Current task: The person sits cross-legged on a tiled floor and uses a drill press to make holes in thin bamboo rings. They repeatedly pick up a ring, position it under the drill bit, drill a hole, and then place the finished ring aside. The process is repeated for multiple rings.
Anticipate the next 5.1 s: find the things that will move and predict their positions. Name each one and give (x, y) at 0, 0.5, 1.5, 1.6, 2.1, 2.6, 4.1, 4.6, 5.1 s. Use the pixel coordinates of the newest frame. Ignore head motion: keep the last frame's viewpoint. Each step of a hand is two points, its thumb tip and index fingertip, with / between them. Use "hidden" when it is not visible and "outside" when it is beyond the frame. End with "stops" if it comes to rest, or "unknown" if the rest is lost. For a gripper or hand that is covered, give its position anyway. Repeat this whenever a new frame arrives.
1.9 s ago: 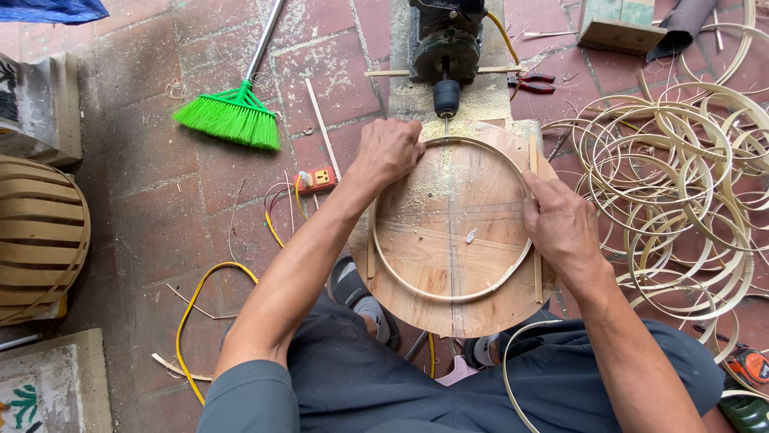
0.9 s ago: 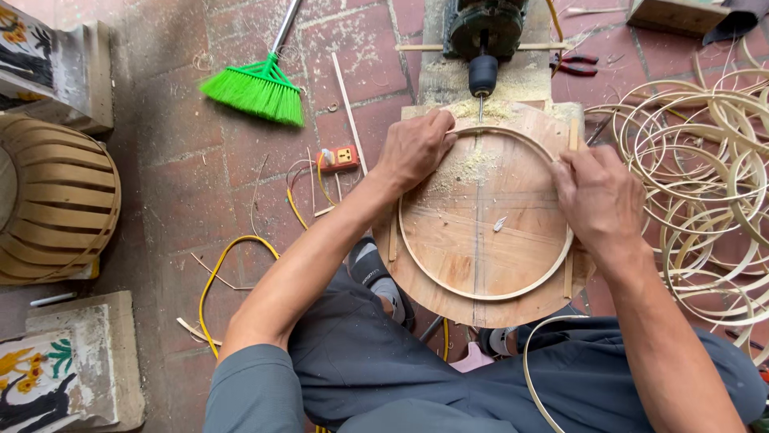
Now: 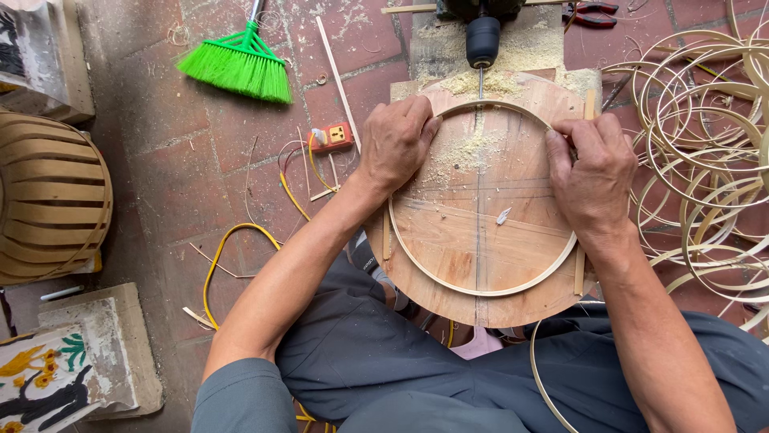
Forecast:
thin bamboo ring: (483, 197) (484, 197) (485, 193) (486, 216) (708, 388) (723, 406) hidden hidden hidden
thin bamboo ring: (589, 373) (589, 373) (589, 373) (589, 373) (589, 373) (589, 373) (628, 403) (641, 304) (488, 205)
left hand: (439, 121)/(423, 120) (441, 120)/(426, 119) (443, 114)/(428, 116) (448, 122)/(433, 122) (650, 410)/(720, 378) (710, 350)/(669, 352) (452, 359)/(481, 341) (522, 227)/(535, 186) (448, 120)/(447, 114)
right hand: (550, 136)/(558, 137) (553, 136)/(562, 136) (549, 134)/(565, 140) (561, 153)/(578, 156) (766, 391)/outside outside outside/(750, 407) outside (568, 145)/(575, 131)

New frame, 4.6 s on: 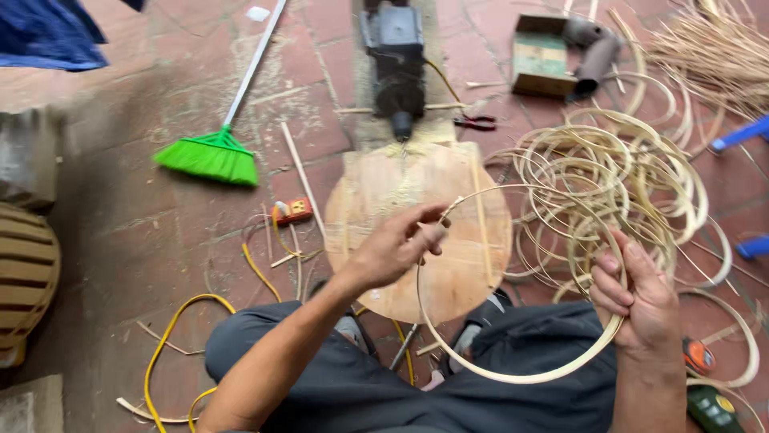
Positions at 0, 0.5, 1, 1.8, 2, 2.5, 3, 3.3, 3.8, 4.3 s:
thin bamboo ring: (521, 283) (422, 245) (420, 236) (419, 238) (420, 239) (420, 239) (428, 238) (421, 243) stops
left hand: (436, 234)/(442, 210) (385, 183)/(384, 180) (385, 179)/(380, 176) (390, 176)/(381, 172) (390, 175)/(381, 172) (389, 173)/(382, 175) (375, 186)/(368, 185) (388, 187)/(371, 178) (378, 186)/(365, 186) (380, 186)/(370, 185)
right hand: (629, 250)/(603, 234) (465, 194)/(468, 186) (460, 184)/(468, 187) (447, 178)/(456, 180) (448, 178)/(458, 181) (450, 179)/(458, 182) (475, 223)/(489, 202) (452, 189)/(453, 180) (459, 196)/(460, 191) (464, 195)/(465, 193)

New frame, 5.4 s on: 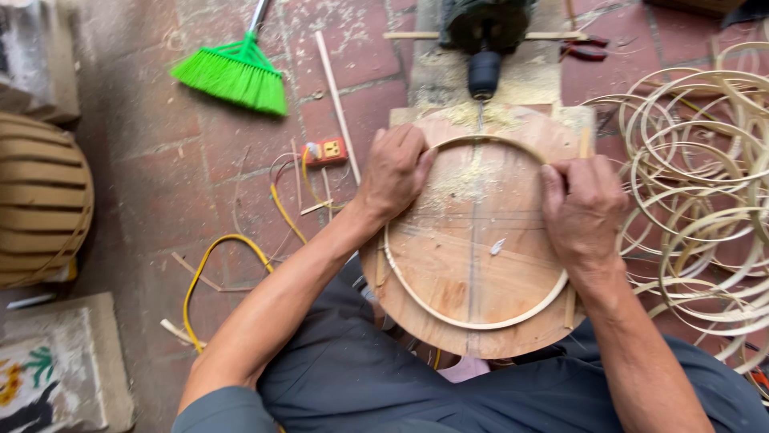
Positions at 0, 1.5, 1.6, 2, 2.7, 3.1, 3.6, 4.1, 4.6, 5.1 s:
thin bamboo ring: (477, 231) (480, 228) (481, 227) (479, 222) (528, 387) (511, 276) (483, 223) (479, 227) stops
left hand: (434, 151)/(420, 152) (434, 149)/(419, 152) (434, 149)/(419, 152) (432, 141)/(419, 145) (473, 307)/(491, 275) (398, 223)/(401, 206) (442, 151)/(428, 146) (444, 147)/(429, 146) (437, 151)/(424, 153) (438, 151)/(426, 152)
right hand: (544, 168)/(556, 172) (545, 160)/(559, 165) (544, 160)/(558, 163) (541, 151)/(554, 158) (641, 320)/(679, 320) (620, 241)/(634, 214) (544, 168)/(557, 149) (549, 169)/(556, 161) (545, 169)/(556, 171) (544, 165)/(555, 166)

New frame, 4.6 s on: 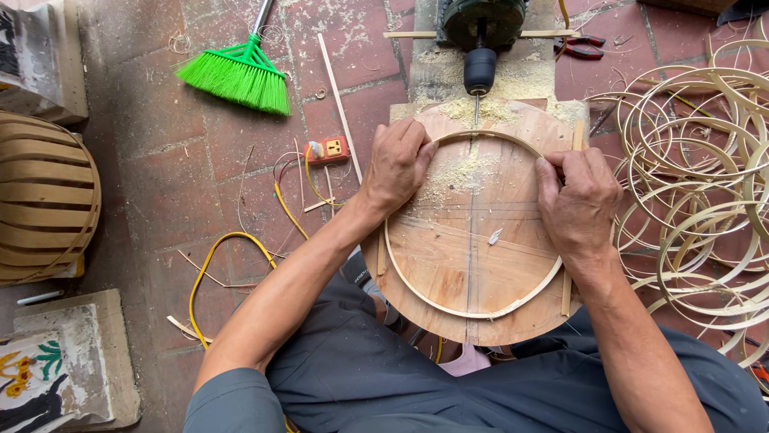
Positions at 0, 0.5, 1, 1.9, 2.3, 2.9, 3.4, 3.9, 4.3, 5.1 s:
thin bamboo ring: (475, 223) (477, 218) (472, 210) (464, 215) (473, 255) (493, 271) (479, 240) (476, 230) (477, 223) (473, 212)
left hand: (436, 145)/(423, 147) (436, 145)/(425, 146) (436, 144)/(426, 144) (437, 139)/(426, 140) (427, 137)/(419, 137) (464, 168)/(443, 159) (447, 150)/(430, 145) (443, 144)/(425, 141) stops
right hand: (541, 162)/(551, 164) (539, 158)/(550, 159) (541, 155)/(551, 156) (544, 148)/(553, 149) (549, 183)/(577, 157) (548, 190)/(563, 170) (545, 173)/(554, 169) (539, 167)/(551, 172) (540, 162)/(556, 167) (541, 160)/(557, 167)

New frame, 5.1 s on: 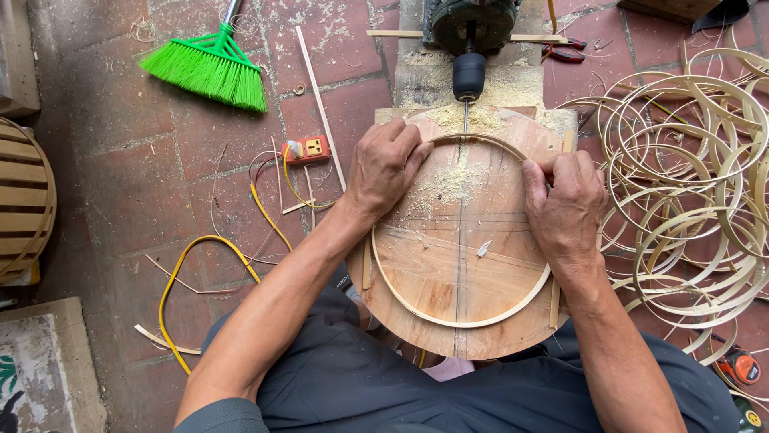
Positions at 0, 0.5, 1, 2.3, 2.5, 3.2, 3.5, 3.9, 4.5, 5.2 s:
thin bamboo ring: (463, 230) (461, 229) (484, 279) outside stops
left hand: (429, 146)/(411, 146) (427, 137)/(409, 138) (426, 168)/(403, 172) unknown
right hand: (525, 167)/(541, 175) (524, 159)/(536, 169) (609, 239)/(580, 227) outside outside outside outside outside outside outside

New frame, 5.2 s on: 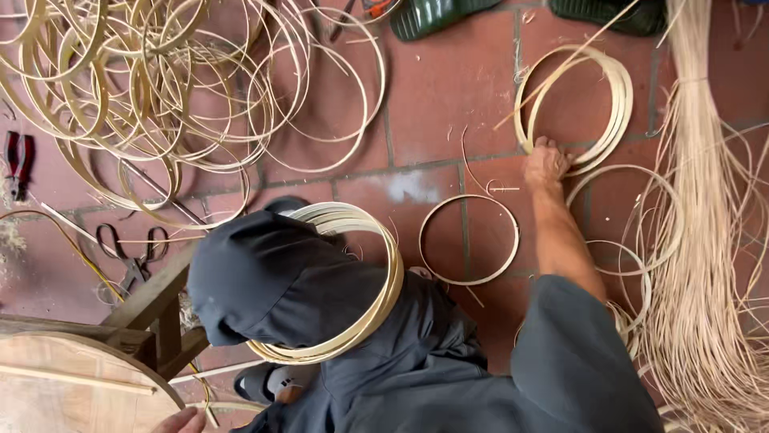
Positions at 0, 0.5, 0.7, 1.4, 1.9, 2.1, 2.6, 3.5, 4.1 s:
small bunch of bamboo rings: (573, 111) (565, 214) (575, 217) (707, 286) (697, 296) (619, 146) (307, 229) (334, 166) (334, 166)
thin bamboo ring: (469, 241) (469, 241) (469, 247) (485, 138) (485, 138) (485, 138) (485, 138) hidden hidden
left hand: (213, 395)/(211, 378) (215, 401)/(209, 385) (217, 399)/(210, 382) (210, 393)/(203, 374) (218, 364)/(205, 347) (177, 390)/(153, 380) (241, 302)/(181, 275) outside outside
right hand: (516, 151)/(534, 133) (504, 230)/(524, 222) (512, 230)/(526, 228) (632, 278)/(638, 277) (612, 281)/(624, 285) (581, 250)/(592, 243) (312, 344)/(279, 315) outside outside

